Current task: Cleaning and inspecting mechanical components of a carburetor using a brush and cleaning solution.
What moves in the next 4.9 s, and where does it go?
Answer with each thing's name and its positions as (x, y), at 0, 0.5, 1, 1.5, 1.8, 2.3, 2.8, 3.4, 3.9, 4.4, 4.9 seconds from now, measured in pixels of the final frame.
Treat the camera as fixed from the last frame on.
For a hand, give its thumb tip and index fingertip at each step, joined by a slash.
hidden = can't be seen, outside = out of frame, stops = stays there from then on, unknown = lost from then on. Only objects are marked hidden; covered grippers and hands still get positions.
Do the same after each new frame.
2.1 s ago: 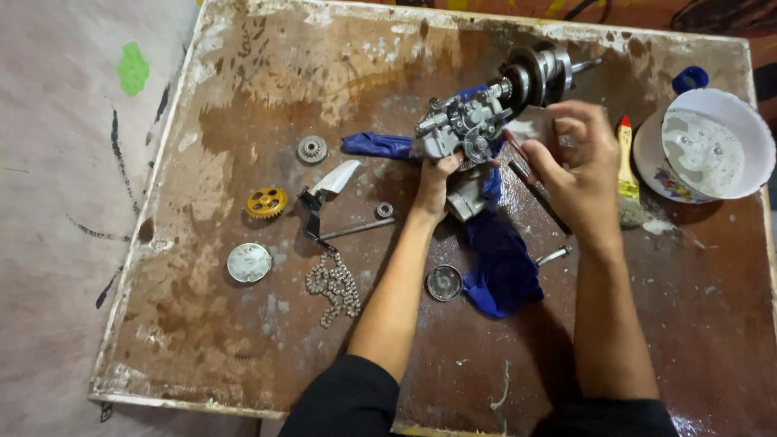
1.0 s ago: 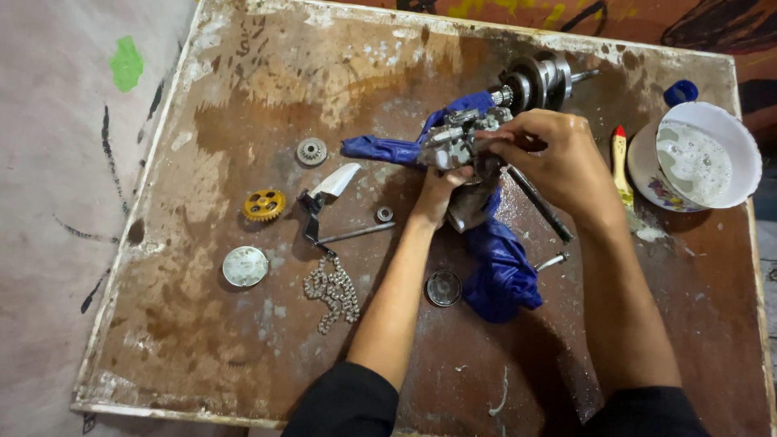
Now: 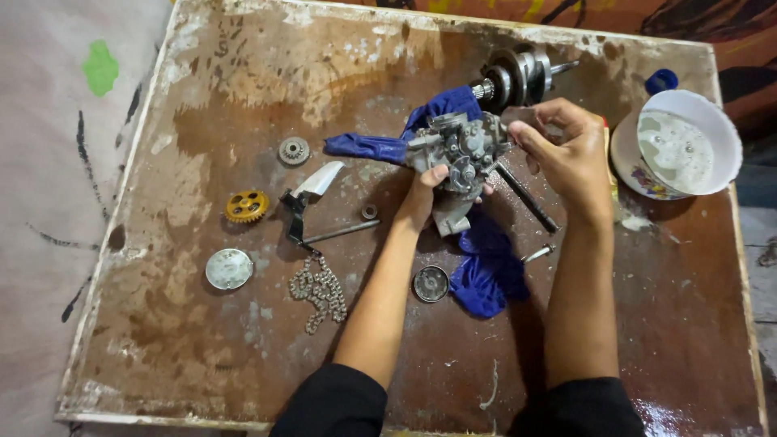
gray metal carburetor: (461, 158) (450, 166) (433, 162) (431, 157) (433, 159) (440, 162) (448, 168) (455, 171) stops
reddish-brown sandpaper piece: (522, 129) (507, 124) (494, 142) (489, 134) (492, 132) (499, 147) (500, 153) (512, 161) (511, 161) (505, 163) (504, 165)
left hand: (447, 164)/(474, 150) (435, 166)/(474, 142) (400, 160)/(459, 149) (395, 163)/(456, 148) (407, 159)/(459, 145) (432, 157)/(467, 149) (435, 167)/(471, 174) (432, 172)/(475, 173) (423, 176)/(471, 184) (433, 168)/(472, 182) (432, 170)/(474, 182)
right hand: (515, 123)/(522, 127) (504, 139)/(514, 131) (489, 140)/(510, 130) (488, 142)/(501, 123) (488, 135)/(510, 117) (499, 152)/(493, 127) (497, 165)/(498, 133) (508, 168)/(505, 133) (506, 164)/(512, 125) (501, 164)/(510, 140) (504, 167)/(507, 142)

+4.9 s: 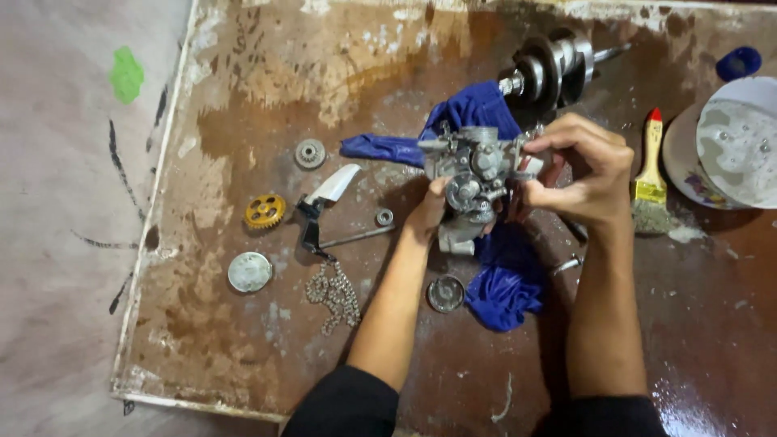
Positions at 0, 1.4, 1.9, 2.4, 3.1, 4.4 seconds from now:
gray metal carburetor: (471, 176) (488, 180) (492, 184) (495, 184) (489, 175) (495, 177)
reddish-brown sandpaper piece: (531, 170) (557, 201) (568, 176) (564, 188) (553, 174) (553, 181)
left hand: (448, 174)/(500, 184) (457, 182)/(511, 186) (464, 196)/(509, 187) (480, 193)/(507, 182) (464, 199)/(507, 172) (482, 181)/(496, 167)
right hand: (530, 173)/(534, 145) (556, 159)/(551, 153) (554, 164)/(558, 138) (553, 168)/(549, 150) (546, 123)/(548, 125) (557, 121)/(565, 123)

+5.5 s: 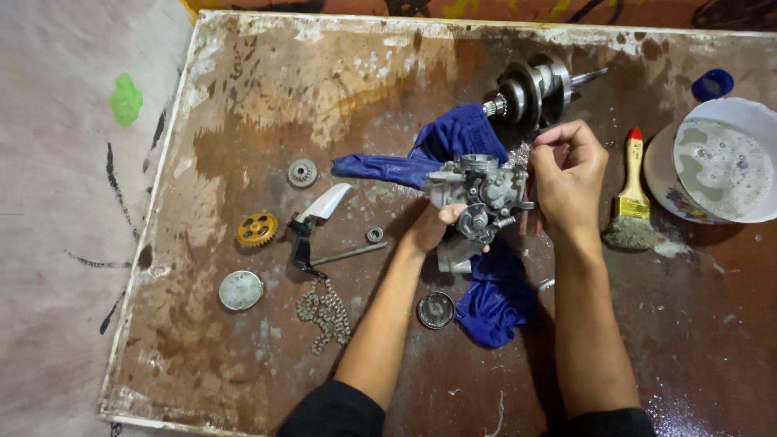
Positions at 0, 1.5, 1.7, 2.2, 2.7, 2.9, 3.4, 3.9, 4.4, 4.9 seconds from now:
gray metal carburetor: (477, 203) (462, 201) (465, 201) (459, 200) (471, 206) (465, 205) (468, 212) (468, 209) (470, 210) (475, 215)
reddish-brown sandpaper piece: (529, 200) (522, 214) (533, 202) (519, 195) (534, 200) (531, 197) (533, 218) (528, 215) (528, 216) (529, 210)
left hand: (459, 204)/(488, 196) (448, 196)/(479, 197) (450, 201)/(480, 197) (439, 195)/(478, 187) (454, 207)/(480, 191) (449, 204)/(481, 191) (454, 215)/(480, 194) (455, 214)/(478, 200) (457, 218)/(473, 198) (462, 221)/(472, 197)
right hand: (535, 142)/(539, 144) (508, 154)/(530, 124) (515, 153)/(531, 129) (522, 163)/(523, 169) (528, 152)/(532, 165) (517, 163)/(527, 184) (516, 162)/(523, 194) (518, 155)/(518, 187) (521, 155)/(525, 189) (529, 152)/(530, 184)

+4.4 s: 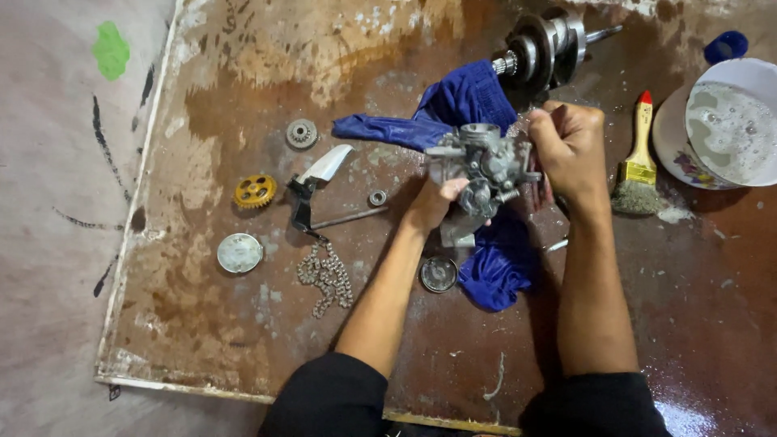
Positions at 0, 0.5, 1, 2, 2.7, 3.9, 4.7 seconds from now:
gray metal carburetor: (480, 174) (484, 178) (482, 173) (484, 171) (482, 172) (453, 168) (481, 173)
reddish-brown sandpaper piece: (541, 177) (543, 170) (542, 166) (547, 172) (549, 183) (529, 135) (548, 150)
left hand: (466, 181)/(482, 161) (472, 185)/(481, 160) (468, 179)/(483, 165) (475, 172)/(488, 159) (463, 169)/(483, 139) (399, 159)/(485, 165) (447, 162)/(506, 165)
right hand: (537, 111)/(539, 148) (545, 108)/(546, 143) (538, 107)/(538, 144) (542, 99)/(540, 153) (546, 117)/(548, 144) (534, 141)/(532, 126) (557, 144)/(538, 148)

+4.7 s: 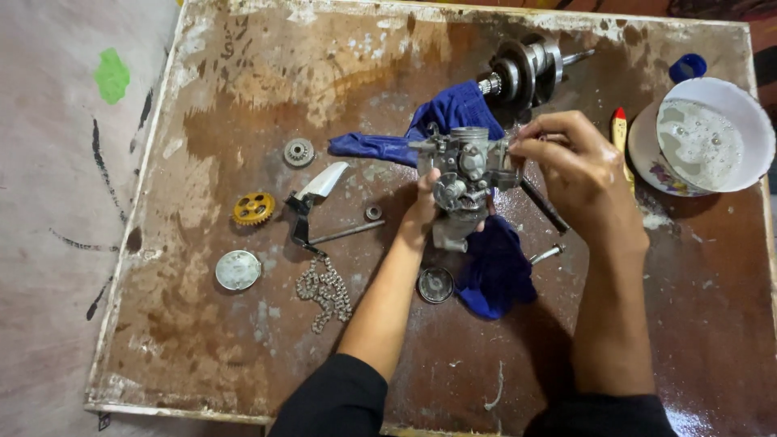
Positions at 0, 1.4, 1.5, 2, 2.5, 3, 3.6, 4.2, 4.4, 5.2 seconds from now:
gray metal carburetor: (465, 178) (447, 162) (441, 161) (444, 157) (449, 157) (468, 165) (459, 163) (465, 161) (467, 164) (475, 172)
reddish-brown sandpaper piece: (524, 153) (515, 154) (507, 152) (499, 159) (493, 172) (520, 182) (517, 175) (514, 173) (520, 175) (524, 184)
left hand: (434, 168)/(488, 171) (402, 150)/(477, 159) (397, 148)/(471, 154) (406, 145)/(463, 147) (410, 144)/(465, 143) (442, 151)/(481, 163) (428, 158)/(478, 150) (438, 154)/(479, 149) (451, 157)/(482, 167) (454, 168)/(484, 177)
right hand: (532, 147)/(516, 151) (520, 162)/(513, 156) (515, 155)/(505, 146) (487, 158)/(492, 150) (505, 133)/(506, 134) (536, 119)/(534, 130) (510, 173)/(508, 142) (517, 168)/(514, 144) (524, 160)/(520, 137) (541, 128)/(533, 119)

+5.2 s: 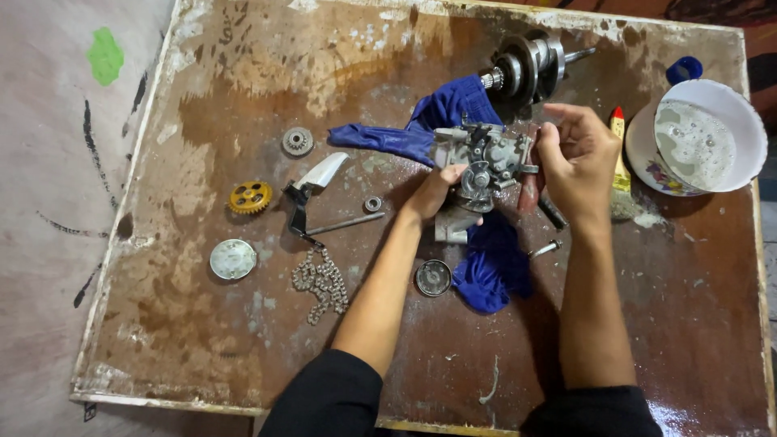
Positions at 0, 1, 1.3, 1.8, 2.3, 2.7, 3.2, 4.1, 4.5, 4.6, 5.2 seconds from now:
gray metal carburetor: (480, 170) (476, 163) (477, 157) (471, 163) (451, 147) (455, 162) (469, 162) (484, 143) (493, 144) (490, 142) (474, 146)
reddish-brown sandpaper piece: (531, 182) (522, 183) (525, 182) (649, 130) (491, 127) (490, 147) (468, 134) (484, 129) (488, 138) (495, 152) (521, 137)
left hand: (460, 165)/(488, 175) (464, 156)/(489, 174) (458, 148)/(489, 157) (453, 161)/(463, 149) (439, 146)/(465, 140) (451, 157)/(459, 150) (499, 173)/(470, 134) (502, 159)/(477, 130) (496, 155)/(478, 133) (495, 152)/(481, 122) (458, 145)/(461, 136)
right hand: (550, 127)/(543, 117) (549, 124)/(561, 137) (541, 126)/(553, 131) (719, 114)/(699, 104) (501, 125)/(501, 107) (483, 158)/(475, 142) (480, 146)/(469, 127) (502, 157)/(488, 123) (501, 174)/(498, 139) (507, 180)/(506, 148) (521, 171)/(530, 137)

